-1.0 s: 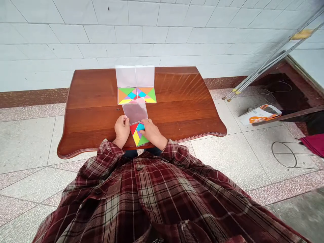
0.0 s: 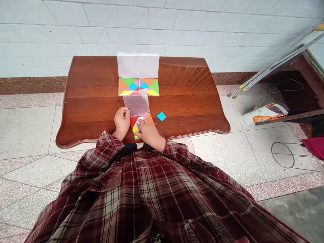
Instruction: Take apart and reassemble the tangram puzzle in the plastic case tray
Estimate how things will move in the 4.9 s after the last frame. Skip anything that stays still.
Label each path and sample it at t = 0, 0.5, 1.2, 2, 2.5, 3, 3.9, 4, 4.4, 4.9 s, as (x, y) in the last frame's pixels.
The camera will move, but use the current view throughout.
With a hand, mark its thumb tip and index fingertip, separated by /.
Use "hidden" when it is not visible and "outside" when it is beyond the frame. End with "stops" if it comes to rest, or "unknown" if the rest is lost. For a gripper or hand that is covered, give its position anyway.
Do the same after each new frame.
small purple triangle piece: (139, 126) (141, 124) (159, 120) stops
yellow parallelogram piece: (136, 131) (136, 131) (136, 128) (161, 116) (164, 117) stops
large green triangle piece: (139, 138) (139, 138) (139, 138) (139, 138) (139, 138) (142, 134) (174, 114) (173, 113) (173, 117) (173, 117)
right hand: (136, 133)/(137, 123) (139, 126)/(141, 128) (134, 132)/(136, 124) (161, 116)/(162, 115) (146, 131)/(141, 125) (147, 136)/(140, 130) (176, 109)/(175, 109) (173, 108)/(172, 108) (144, 124)/(148, 118) (156, 120)/(153, 117)

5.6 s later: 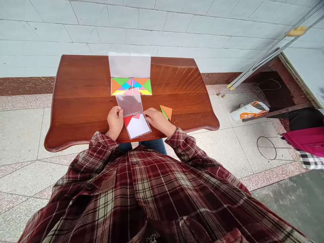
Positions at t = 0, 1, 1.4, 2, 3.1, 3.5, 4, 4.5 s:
small pink triangle piece: (137, 116) (136, 121) (135, 121) (167, 114) stops
red triangle piece: (127, 120) (127, 120) (127, 120) (127, 120) (127, 123) (131, 127) (134, 128) (137, 126)
right hand: (148, 117)/(144, 115) (141, 123)/(138, 120) (134, 123)/(135, 118) (170, 111)/(168, 112) (131, 127)/(125, 120) (133, 129)/(129, 124) (135, 130)/(132, 126) (139, 125)/(139, 124)

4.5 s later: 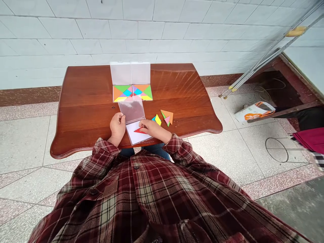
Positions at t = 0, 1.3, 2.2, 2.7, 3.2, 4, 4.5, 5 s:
clear plastic hinged case: (135, 121) (140, 127) stops
red triangle piece: (139, 131) (140, 133) (141, 131) (146, 127) (145, 127) (148, 126) stops
left hand: (124, 117)/(124, 118) (130, 122)/(129, 123) stops
right hand: (141, 130)/(141, 129) (143, 132)/(141, 131) (144, 132)/(143, 132) (150, 127)/(148, 126) (148, 127)/(147, 125) (153, 124)/(153, 123) (174, 119)/(177, 114) (164, 115)/(170, 111)

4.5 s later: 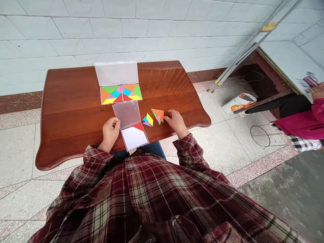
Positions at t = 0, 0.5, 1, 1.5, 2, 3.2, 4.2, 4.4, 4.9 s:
large orange triangle piece: (159, 113) (157, 111) (159, 108) (161, 106) (163, 101) (160, 107) (159, 107) (159, 108) (152, 111)
right hand: (165, 117)/(167, 112) (155, 115)/(160, 110) (158, 112)/(163, 107) (164, 107)/(163, 105) (166, 102)/(165, 101) (165, 108)/(163, 108) (165, 108)/(163, 108) (165, 108)/(162, 108) (158, 111)/(157, 110)

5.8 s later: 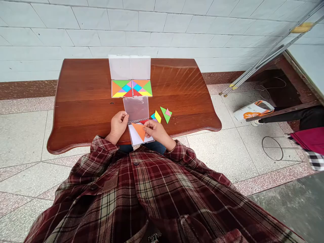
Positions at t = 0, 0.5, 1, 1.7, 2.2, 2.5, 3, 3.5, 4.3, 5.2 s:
large green triangle piece: (166, 115) (166, 115) (166, 115) (166, 115) (166, 115) (166, 115) (166, 115) (166, 114) (169, 109) (135, 132)
large orange triangle piece: (140, 130) (140, 131) (142, 128) (143, 137) (144, 139) stops
right hand: (141, 129)/(145, 128) (141, 130)/(145, 128) (147, 129)/(147, 130) (145, 131)/(144, 134) (145, 134)/(142, 135) (146, 135)/(143, 134) (145, 134)/(141, 131) (165, 117)/(170, 110) (172, 113)/(172, 110) (139, 131)/(141, 129)

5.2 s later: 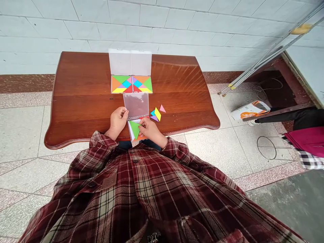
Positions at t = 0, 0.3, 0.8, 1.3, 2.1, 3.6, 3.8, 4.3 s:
yellow parallelogram piece: (157, 114) (157, 114) (157, 114) (157, 114) (157, 111) (133, 120) stops
right hand: (139, 128)/(140, 126) (137, 129)/(139, 127) (138, 128)/(137, 130) (137, 134)/(133, 129) (156, 115)/(158, 114) (136, 124)/(135, 120) (142, 120)/(141, 118) (153, 114)/(157, 111)

